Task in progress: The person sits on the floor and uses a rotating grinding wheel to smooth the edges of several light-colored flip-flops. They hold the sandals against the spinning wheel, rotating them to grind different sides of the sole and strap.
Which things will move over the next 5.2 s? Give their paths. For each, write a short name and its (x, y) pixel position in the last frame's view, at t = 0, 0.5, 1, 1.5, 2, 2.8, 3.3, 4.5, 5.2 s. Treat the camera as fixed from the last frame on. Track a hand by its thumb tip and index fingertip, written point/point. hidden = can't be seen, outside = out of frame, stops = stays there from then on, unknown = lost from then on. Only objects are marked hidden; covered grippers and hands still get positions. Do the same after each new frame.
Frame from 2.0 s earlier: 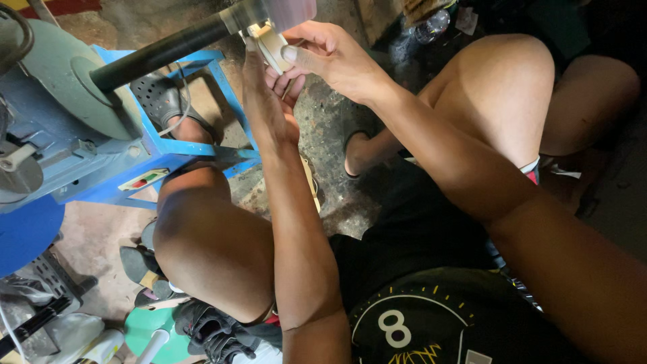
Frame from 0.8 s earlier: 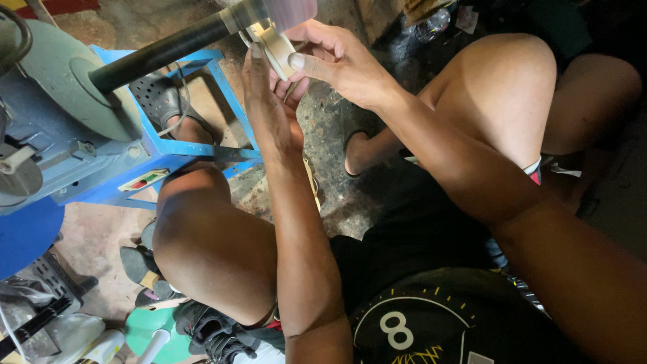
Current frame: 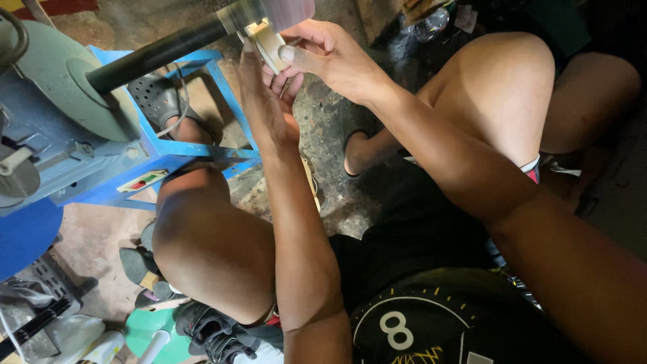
cream low-heeled thong sandal: (266, 40) (268, 42) (268, 45) (273, 49) (269, 46) (266, 53) (270, 55) (266, 45) (272, 51)
left hand: (245, 52)/(260, 40) (247, 49)/(261, 38) (249, 57)/(257, 42) (255, 59)/(252, 41) (250, 54)/(253, 44) (262, 70)/(247, 38) (275, 71)/(248, 39) (248, 52)/(248, 28) (259, 60)/(253, 36)
right hand: (285, 56)/(269, 44) (285, 55)/(273, 44) (289, 59)/(273, 45) (295, 62)/(273, 46) (287, 54)/(274, 41) (294, 82)/(271, 46) (299, 70)/(273, 48) (280, 59)/(267, 48) (291, 72)/(273, 54)

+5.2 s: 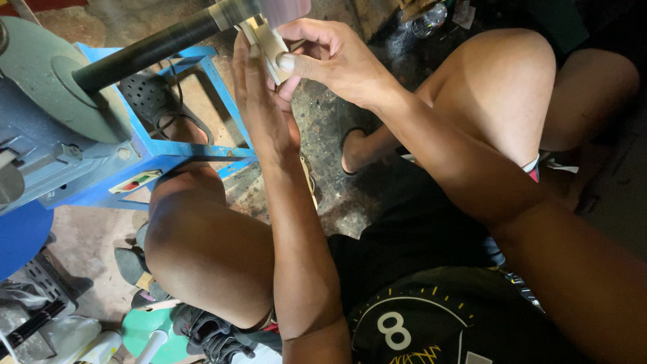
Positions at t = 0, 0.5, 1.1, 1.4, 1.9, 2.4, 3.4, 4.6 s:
cream low-heeled thong sandal: (267, 43) (268, 49) (267, 47) (268, 50) (299, 79) (310, 103) (323, 145) (330, 153)
left hand: (253, 52)/(246, 27) (254, 58)/(245, 32) (252, 55)/(244, 28) (253, 63)/(247, 35) (274, 93)/(289, 72) (280, 114)/(303, 93) (216, 126)/(264, 107) (261, 102)/(264, 96)
right hand: (286, 65)/(267, 46) (286, 70)/(266, 46) (288, 66)/(265, 44) (293, 87)/(271, 51) (309, 95)/(300, 90) (315, 120)/(306, 106) (345, 177)/(338, 146) (336, 121)/(300, 146)

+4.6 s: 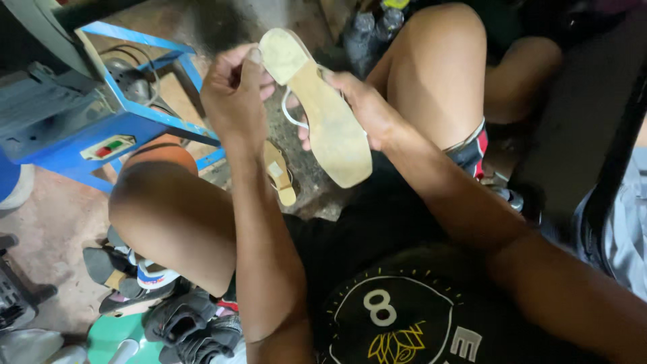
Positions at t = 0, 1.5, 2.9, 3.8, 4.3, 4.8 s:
cream low-heeled thong sandal: (319, 109) (252, 69) (240, 22) stops
left hand: (255, 58)/(258, 55) (234, 68)/(256, 76) (224, 24)/(250, 35) (223, 12)/(256, 36) stops
right hand: (325, 72)/(291, 103) (273, 62)/(281, 51) (262, 45)/(254, 36) (270, 48)/(260, 26) stops

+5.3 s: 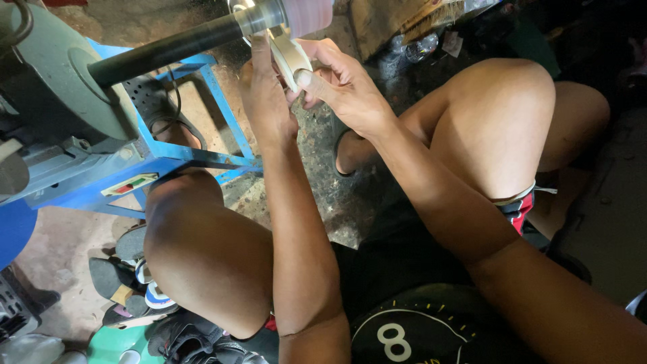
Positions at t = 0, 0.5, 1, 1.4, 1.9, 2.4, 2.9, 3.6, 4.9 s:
cream low-heeled thong sandal: (275, 45) (274, 43) (274, 43) (282, 44) (320, 74) (353, 108) (363, 130) (350, 138) (279, 70)
left hand: (253, 36)/(291, 55) (251, 38)/(278, 50) (251, 35)/(284, 53) (258, 36)/(294, 52) (294, 73)/(323, 82) (326, 104)/(369, 105) (317, 111)/(349, 100) (311, 107)/(342, 103) (248, 54)/(276, 53)
right hand: (299, 79)/(287, 48) (296, 73)/(286, 52) (298, 76)/(286, 49) (304, 79)/(291, 48) (335, 94)/(323, 93) (409, 108)/(401, 101) (368, 177)/(366, 172) (343, 202)/(358, 170) (289, 72)/(273, 62)

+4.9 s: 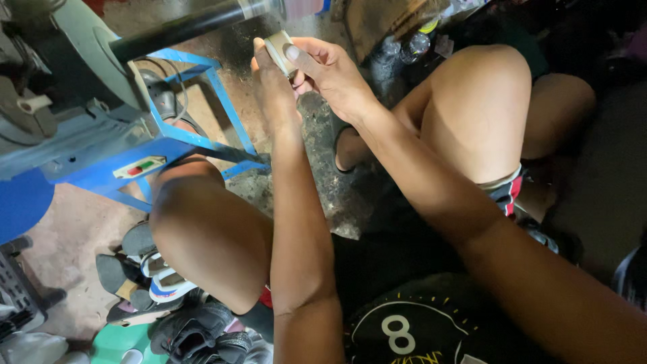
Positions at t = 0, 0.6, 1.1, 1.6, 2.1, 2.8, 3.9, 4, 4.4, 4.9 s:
cream low-heeled thong sandal: (282, 56) (284, 49) (284, 48) (285, 50) (287, 67) (325, 114) (320, 137) stops
left hand: (254, 43)/(279, 44) (254, 36)/(282, 42) (255, 34)/(281, 40) (256, 32)/(282, 42) (259, 48)/(295, 47) (291, 71)/(318, 88) (290, 77)/(311, 79) (296, 77)/(320, 84) (251, 80)/(317, 83) (261, 72)/(304, 73)
right hand: (291, 53)/(277, 47) (294, 44)/(280, 42) (295, 42)/(280, 39) (296, 45)/(282, 38) (303, 81)/(293, 53) (326, 106)/(320, 89) (318, 115)/(331, 114) (318, 112)/(333, 113) (322, 105)/(336, 110) (324, 109)/(321, 80)

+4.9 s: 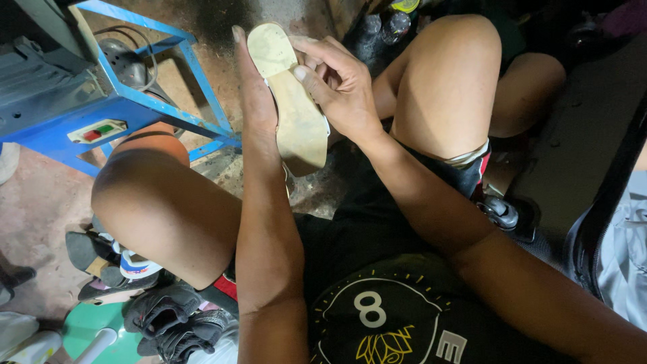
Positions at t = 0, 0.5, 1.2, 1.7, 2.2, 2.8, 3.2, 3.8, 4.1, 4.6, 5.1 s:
cream low-heeled thong sandal: (291, 101) (300, 97) (302, 99) (294, 76) (279, 50) (283, 53) (287, 52) (288, 56) (290, 58) (289, 74) (290, 93)
left hand: (231, 35)/(278, 38) (256, 30)/(300, 34) (270, 31)/(297, 67) (238, 15)/(250, 25) (218, 1)/(250, 11) (259, 13)/outside outside/(254, 13) outside/(259, 18) (228, 1)/(262, 19) (236, 22)/(270, 20) (245, 28)/(275, 2)
right hand: (296, 74)/(291, 41) (291, 74)/(305, 40) (300, 67)/(292, 38) (274, 39)/(259, 24) (256, 5)/(245, 21) (256, 6)/(254, 24) (261, 2)/(251, 22) (264, 9)/(252, 15) (267, 10)/(253, 15) (274, 32)/(267, 10) (303, 54)/(308, 16)

